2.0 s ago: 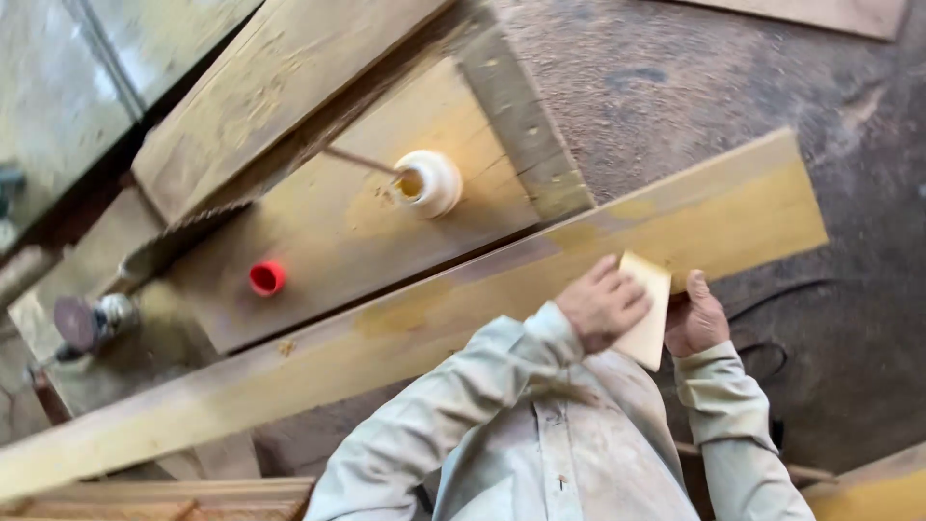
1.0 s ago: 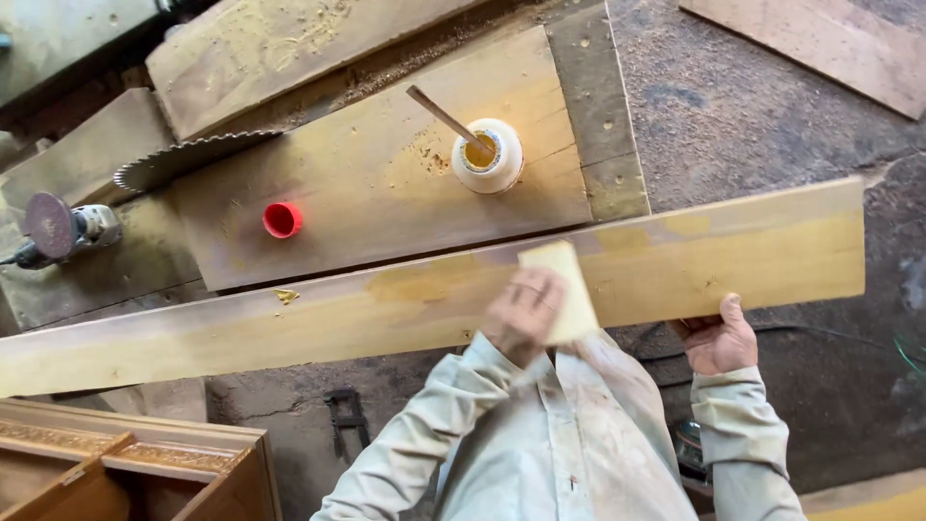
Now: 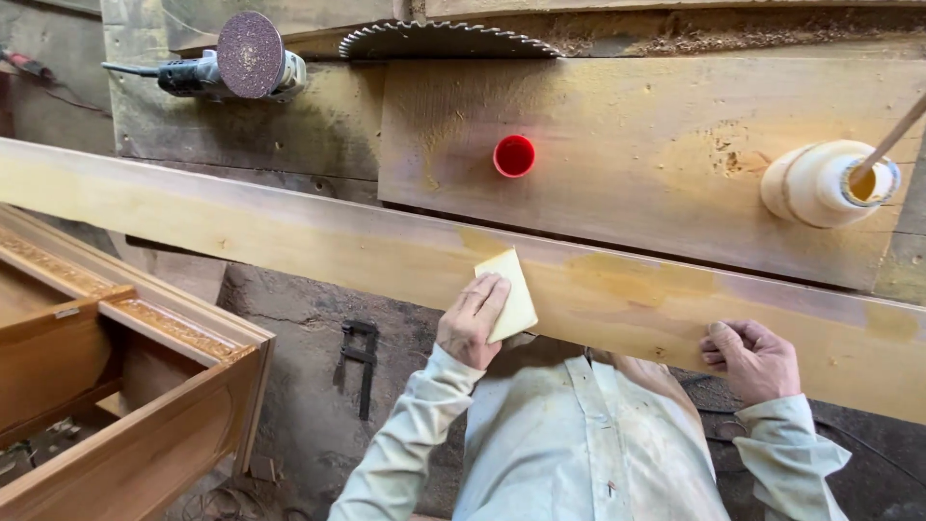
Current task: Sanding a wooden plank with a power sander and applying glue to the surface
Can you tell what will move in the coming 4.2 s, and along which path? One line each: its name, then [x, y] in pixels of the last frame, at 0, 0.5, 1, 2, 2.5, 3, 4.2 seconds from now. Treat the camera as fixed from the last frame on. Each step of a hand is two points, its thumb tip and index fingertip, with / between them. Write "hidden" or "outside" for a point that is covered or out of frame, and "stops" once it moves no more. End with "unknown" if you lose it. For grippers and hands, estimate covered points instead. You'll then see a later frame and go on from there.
cream plastic spreader card: [506, 294] [487, 296] [447, 319] [500, 313] [448, 279] [556, 309] [516, 293]
left hand: [524, 325]/[503, 282] [474, 305]/[495, 290] [437, 329]/[454, 313] [489, 324]/[510, 308] [433, 306]/[445, 264] [548, 306]/[561, 295] [520, 323]/[513, 279]
right hand: [713, 323]/[710, 333] [701, 332]/[713, 337] [697, 327]/[711, 336] [690, 327]/[703, 333] stops

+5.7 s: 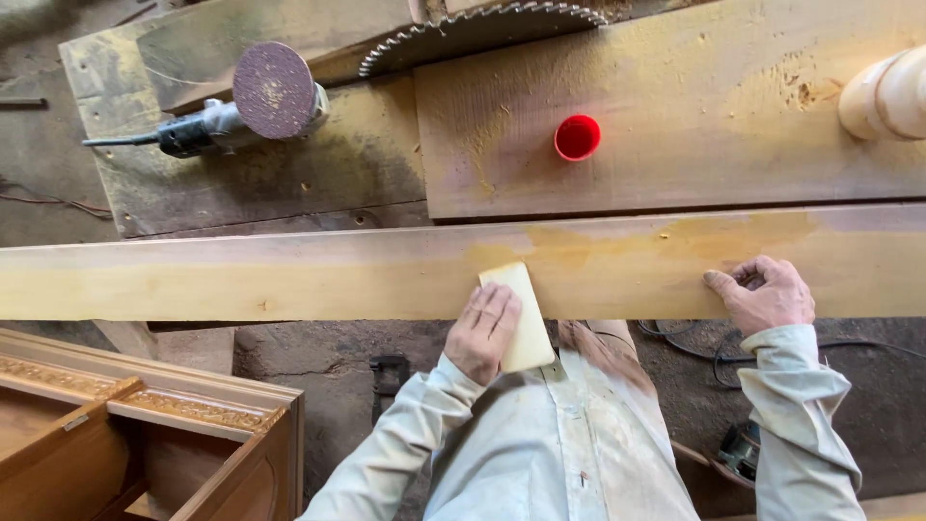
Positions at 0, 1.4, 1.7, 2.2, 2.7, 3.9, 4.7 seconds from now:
cream plastic spreader card: [517, 317] [401, 300] [455, 304] [437, 302] [441, 279] [682, 281] [547, 283]
left hand: [506, 321]/[517, 300] [396, 307]/[393, 280] [460, 320]/[449, 286] [431, 300]/[437, 285] [437, 289]/[452, 275] [664, 277]/[671, 264] [528, 317]/[537, 287]
right hand: [710, 277]/[731, 287] [714, 278]/[740, 291] [716, 276]/[741, 291] [715, 277]/[743, 293] [716, 276]/[744, 289] [721, 279]/[738, 284] [733, 271]/[751, 273]

